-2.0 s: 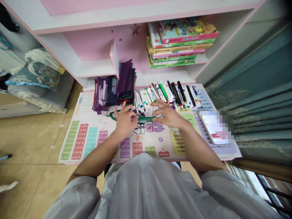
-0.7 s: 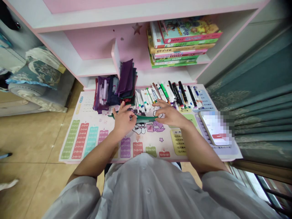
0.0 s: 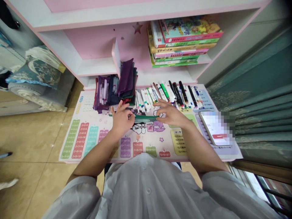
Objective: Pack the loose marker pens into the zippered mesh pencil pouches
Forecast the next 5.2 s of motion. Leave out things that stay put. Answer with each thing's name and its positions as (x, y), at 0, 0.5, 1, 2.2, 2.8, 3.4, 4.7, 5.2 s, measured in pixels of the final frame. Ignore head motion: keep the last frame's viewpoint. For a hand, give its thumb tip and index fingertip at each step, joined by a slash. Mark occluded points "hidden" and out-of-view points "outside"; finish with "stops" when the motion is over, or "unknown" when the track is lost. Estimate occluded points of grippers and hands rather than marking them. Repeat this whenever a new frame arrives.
green mesh pencil pouch: (138, 119) (138, 118) (138, 118) (139, 116) (140, 116) (140, 115) (143, 115) (141, 109)
left hand: (132, 115)/(133, 119) (131, 115)/(132, 119) (129, 114)/(130, 118) (125, 112)/(126, 115) (122, 112)/(123, 114) (118, 110)/(120, 112) (130, 112)/(128, 110) (128, 111)/(129, 115)
right hand: (157, 119)/(159, 120) (157, 119)/(159, 120) (157, 118)/(159, 120) (158, 117)/(161, 118) (160, 116)/(162, 117) (160, 116)/(162, 117) (160, 116)/(160, 117) (158, 105)/(158, 100)

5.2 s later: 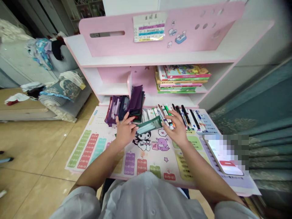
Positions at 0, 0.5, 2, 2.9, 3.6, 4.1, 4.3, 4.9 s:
green mesh pencil pouch: (148, 125) (99, 114) (102, 113) stops
purple mesh pencil pouch: (136, 99) (136, 99) (136, 99) (136, 99) (154, 130) (150, 137) (149, 138) (153, 138)
left hand: (137, 126)/(137, 130) (93, 114)/(95, 116) (135, 105)/(128, 107) (130, 104)/(128, 107) (139, 133)/(136, 135) (135, 136)/(133, 134) (136, 137)/(134, 137) (138, 137)/(135, 138)
right hand: (163, 123)/(163, 119) (149, 130)/(147, 128) (151, 131)/(148, 131) (151, 131)/(148, 131) (148, 134)/(146, 131) (148, 136)/(149, 139) (146, 138)/(146, 138) (135, 135)/(138, 136)

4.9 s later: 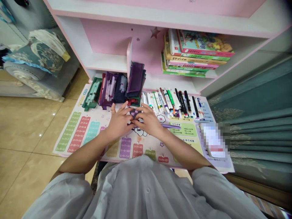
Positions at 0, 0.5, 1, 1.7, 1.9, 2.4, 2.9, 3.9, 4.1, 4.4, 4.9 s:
right hand: (133, 121)/(136, 122) (133, 121)/(136, 124) (138, 122)/(139, 125) (139, 121)/(140, 124) (140, 121)/(141, 124) (142, 120)/(143, 124) (143, 120)/(144, 124) (146, 119)/(148, 123) (147, 119)/(149, 123) (148, 118)/(150, 122) (150, 119)/(151, 122)

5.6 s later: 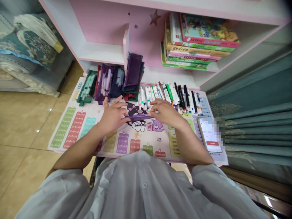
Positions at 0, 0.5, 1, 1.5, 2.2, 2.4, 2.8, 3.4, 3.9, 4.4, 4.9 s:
right hand: (150, 113)/(152, 117) (151, 112)/(153, 117) (153, 111)/(156, 116) (154, 110)/(157, 115) (157, 109)/(160, 114) (158, 109)/(161, 114) (158, 109)/(161, 113) (160, 109)/(163, 113) (162, 108)/(165, 111) (164, 107)/(168, 110) (167, 106)/(171, 109)

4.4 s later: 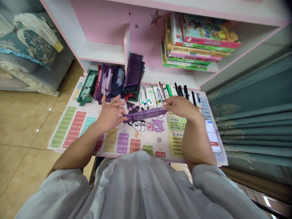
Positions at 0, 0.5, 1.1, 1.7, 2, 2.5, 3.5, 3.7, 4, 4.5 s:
purple mesh pencil pouch: (146, 114) (146, 114) (146, 113) (149, 105) (151, 93) (145, 106) (136, 125) stops
left hand: (126, 117)/(124, 118) (125, 117)/(124, 118) (125, 118)/(123, 118) (128, 115)/(123, 117) (130, 113)/(125, 118) (139, 126)/(131, 124) (129, 114)/(127, 121) stops
right hand: (164, 107)/(168, 110) (167, 106)/(171, 109) (170, 104)/(173, 108) (176, 95)/(178, 99) (163, 90)/(163, 97) (151, 106)/(152, 113) (143, 101)/(144, 102) (142, 101)/(144, 101) (142, 103)/(145, 101) (142, 110)/(144, 114)

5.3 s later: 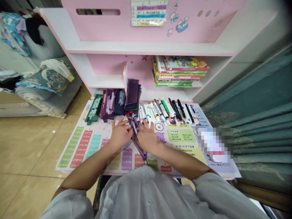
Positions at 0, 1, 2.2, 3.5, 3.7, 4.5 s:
white marker with green end: (136, 128) (137, 135) hidden hidden hidden hidden
white marker pen: hidden (142, 113) (135, 130) (136, 134) (136, 134) hidden
white marker with teal band: hidden hidden hidden (146, 111) (146, 112) (139, 129)
right hand: (137, 138)/(137, 134) (142, 122)/(143, 119) (137, 144)/(137, 136) (148, 117)/(150, 116) (147, 119)/(150, 117) (143, 139)/(145, 141)

